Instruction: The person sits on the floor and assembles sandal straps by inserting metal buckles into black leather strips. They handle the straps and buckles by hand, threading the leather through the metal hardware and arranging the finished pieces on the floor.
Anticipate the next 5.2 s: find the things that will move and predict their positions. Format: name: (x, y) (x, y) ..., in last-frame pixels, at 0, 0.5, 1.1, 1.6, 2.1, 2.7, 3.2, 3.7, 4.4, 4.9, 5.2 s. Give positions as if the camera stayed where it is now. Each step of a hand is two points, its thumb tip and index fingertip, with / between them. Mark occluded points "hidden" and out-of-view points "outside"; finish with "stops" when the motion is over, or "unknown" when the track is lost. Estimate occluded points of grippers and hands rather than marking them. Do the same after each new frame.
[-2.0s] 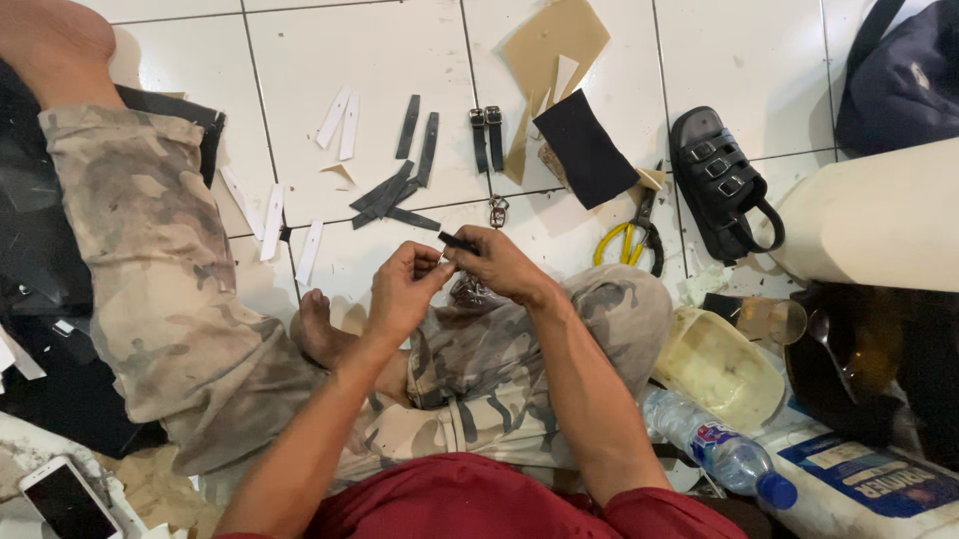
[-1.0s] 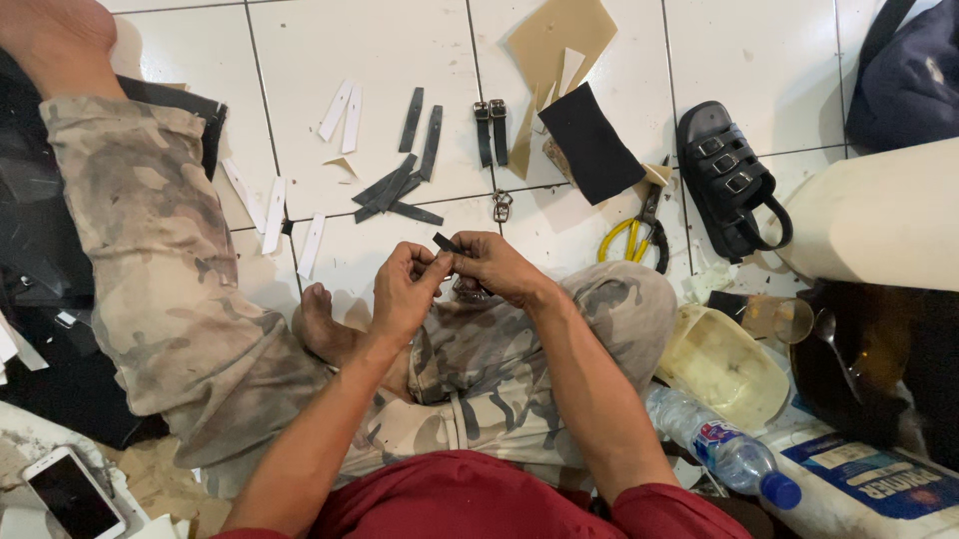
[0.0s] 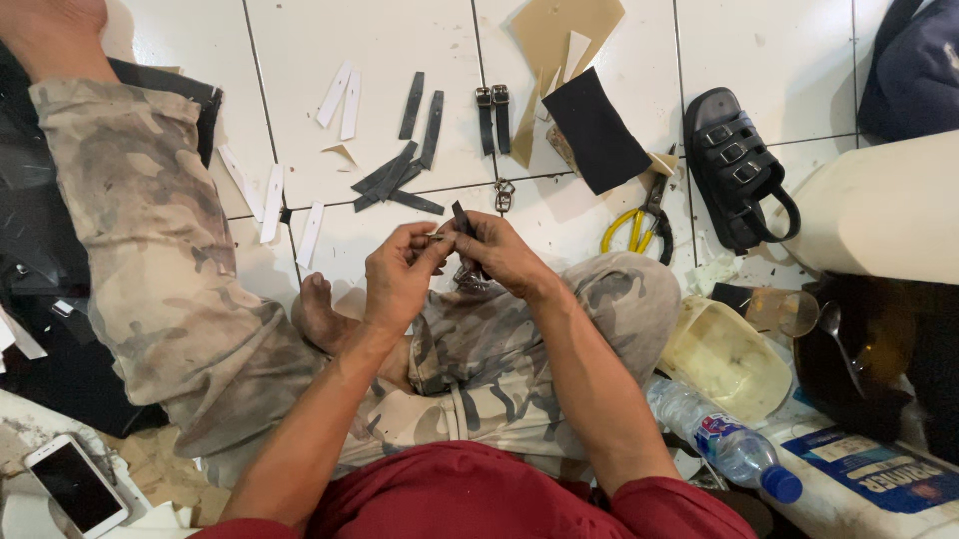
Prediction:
silver metal buckle: (437, 237) (442, 236) (430, 233) (439, 231) (443, 235) (442, 216) (451, 225) hidden hidden (456, 219) (444, 218)
left hand: (445, 241)/(436, 230) (437, 232)/(435, 241) (420, 220)/(427, 227) (432, 230)/(434, 223) (442, 251)/(436, 227) (434, 224)/(432, 211) (437, 234)/(447, 225) (452, 245)/(459, 223) (455, 240)/(459, 219) (441, 214)/(449, 205) (431, 211)/(435, 201)

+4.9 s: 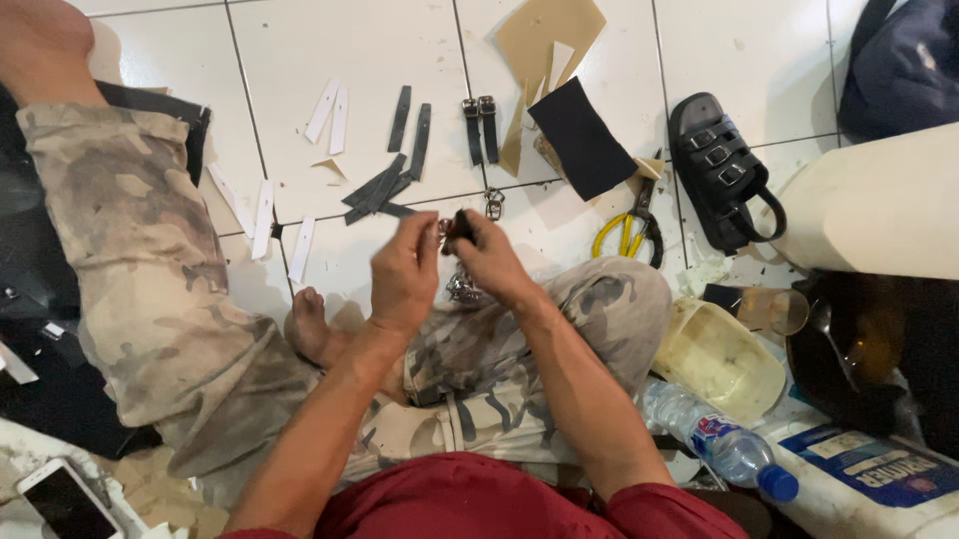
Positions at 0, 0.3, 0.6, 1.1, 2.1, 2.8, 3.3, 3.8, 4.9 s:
black leather strap: (463, 226) (467, 224) (468, 223) (463, 226) (456, 224) (454, 225) (523, 184) (517, 191) (528, 190)
silver metal buckle: (445, 229) (432, 228) (431, 228) (433, 226) (435, 230) (435, 234) (414, 264) stops
clear plastic bag of buckles: (466, 287) (466, 287) (466, 287) (466, 287) (466, 287) (466, 287) (466, 287) (485, 271) (461, 249)
left hand: (429, 224)/(436, 215) (419, 221)/(423, 212) (422, 225)/(421, 211) (429, 230)/(427, 217) (421, 235)/(432, 220) (428, 238)/(434, 215) (410, 267)/(413, 249) (471, 294)/(481, 260) (453, 289)/(450, 266)
right hand: (452, 247)/(443, 234) (444, 230)/(444, 231) (443, 228)/(442, 230) (432, 231)/(436, 235) (430, 237)/(433, 232) (435, 237)/(437, 237) (533, 196)/(523, 191) (515, 201)/(511, 192) (523, 201)/(526, 190)

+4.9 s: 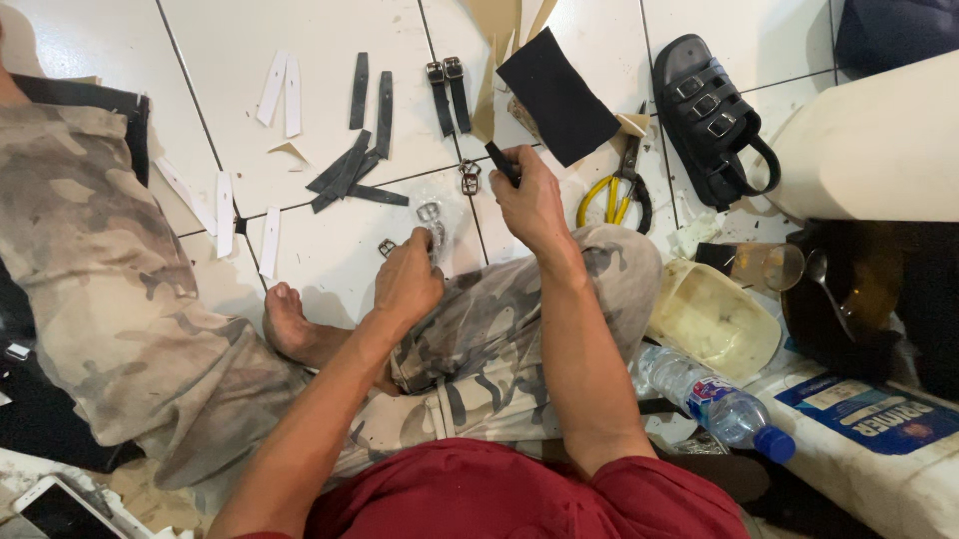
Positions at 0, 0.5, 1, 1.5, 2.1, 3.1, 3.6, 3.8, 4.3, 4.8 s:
black leather strap: (502, 162) (482, 164) (444, 204) (434, 211) (433, 207) (422, 210) (424, 206) (404, 212) (399, 218) (391, 233)
silver metal buckle: (469, 184) (473, 174) (427, 211) (407, 212) (405, 228) (400, 234) (373, 234) (373, 225) (369, 219) (380, 228)
clear plastic bag of buckles: (432, 234) (453, 251) (417, 274) stops
left hand: (433, 273)/(428, 249) (459, 282)/(455, 266) (415, 227)/(419, 212) (393, 217)/(399, 205) (391, 224)/(394, 213) (391, 221)/(388, 221) (358, 227)/(364, 226) (358, 219)/(361, 219) (355, 212)/(358, 214) (372, 223)/(375, 224)
right hand: (497, 174)/(500, 161) (472, 187)/(491, 167) (425, 214)/(432, 196) (405, 219)/(410, 196) (412, 219)/(420, 220) (394, 228)/(399, 223) (425, 200)/(407, 211) (407, 230)/(400, 211) (406, 223)/(405, 219) (404, 249)/(387, 218)

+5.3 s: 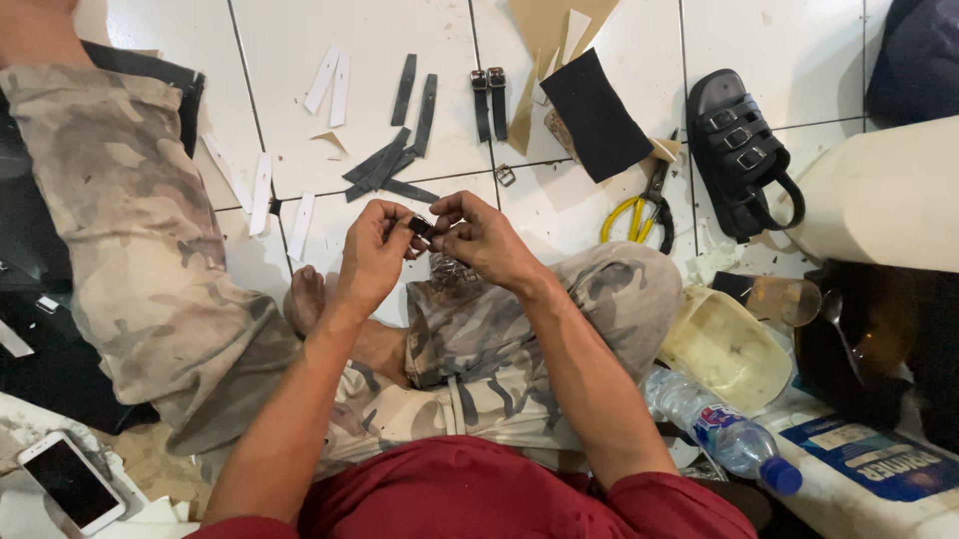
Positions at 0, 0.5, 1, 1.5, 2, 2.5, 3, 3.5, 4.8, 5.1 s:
silver metal buckle: (415, 226) (419, 221) (423, 219) (432, 217) (419, 216) (416, 215) (415, 224) (425, 228) stops
left hand: (411, 217)/(412, 219) (415, 216)/(415, 218) (411, 207)/(414, 208) (425, 217)/(420, 206) (416, 213)/(413, 199) (416, 216)/(411, 196) (410, 220)/(400, 202) (421, 224)/(422, 209) (427, 241)/(436, 222) (414, 231)/(408, 205)
right hand: (437, 246)/(434, 210) (445, 200)/(443, 221) (428, 227)/(432, 227) (433, 226)/(435, 230) (434, 230)/(432, 226) (447, 206)/(435, 213) (425, 228)/(432, 206) (426, 227)/(432, 222) (432, 242)/(439, 234) (422, 253)/(424, 215)

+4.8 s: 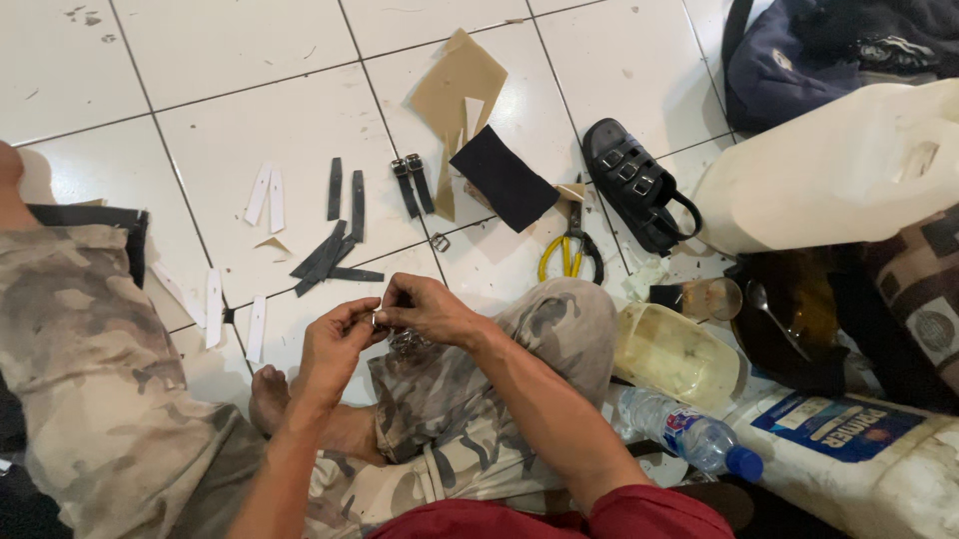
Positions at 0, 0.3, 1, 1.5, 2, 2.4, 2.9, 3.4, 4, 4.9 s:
black leather strap: (382, 316) (378, 314) (363, 316) (358, 305) (362, 308) (362, 311) (364, 306) (371, 303) (376, 309) (362, 327)
silver metal buckle: (376, 317) (372, 313) (371, 317) (363, 308) (365, 306) (361, 311) (361, 305) (359, 303) (369, 311) hidden
left hand: (374, 320)/(378, 301) (359, 314)/(352, 291) (344, 310)/(338, 291) (331, 295)/(329, 280) (342, 302)/(348, 283) (349, 306)/(348, 287) (365, 313)/(360, 296) (355, 311)/(346, 304) (364, 329)/(368, 328) (355, 329)/(349, 327)
right hand: (377, 320)/(383, 312) (366, 332)/(363, 298) (369, 329)/(364, 302) (371, 322)/(370, 297) (371, 318)/(373, 295) (373, 314)/(371, 300) (370, 317)/(369, 299) (373, 315)/(373, 296) (377, 315)/(387, 298) (360, 336)/(357, 317)

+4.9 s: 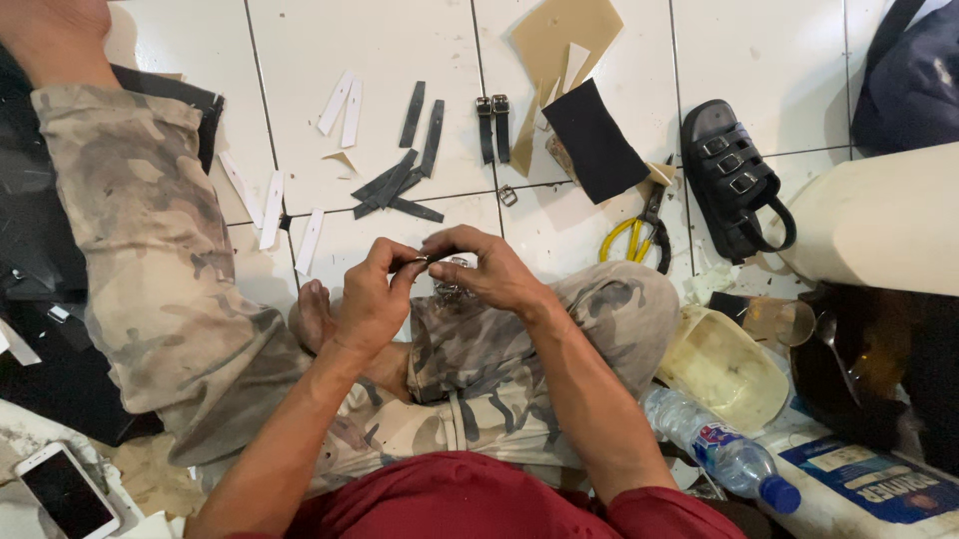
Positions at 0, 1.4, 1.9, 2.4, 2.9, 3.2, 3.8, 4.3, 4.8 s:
black leather strap: (427, 262) (445, 230) (434, 174) (472, 145) (486, 135) stops
silver metal buckle: hidden (426, 204) (427, 143) (467, 116) (483, 105) stops
left hand: (418, 263)/(413, 259) (430, 214)/(423, 205) (424, 152)/(421, 147) (463, 133)/(454, 113) (475, 124)/(472, 99) (476, 128)/(473, 104) (462, 141)/(456, 123) (438, 237)/(448, 250) (399, 255)/(400, 254)
right hand: (425, 271)/(424, 251) (449, 221)/(440, 226) (451, 259)/(444, 243) (449, 249)/(450, 247) (449, 239)/(450, 240) (450, 238)/(451, 239) (451, 239)/(449, 226) (441, 233)/(442, 227) (413, 299)/(406, 248)

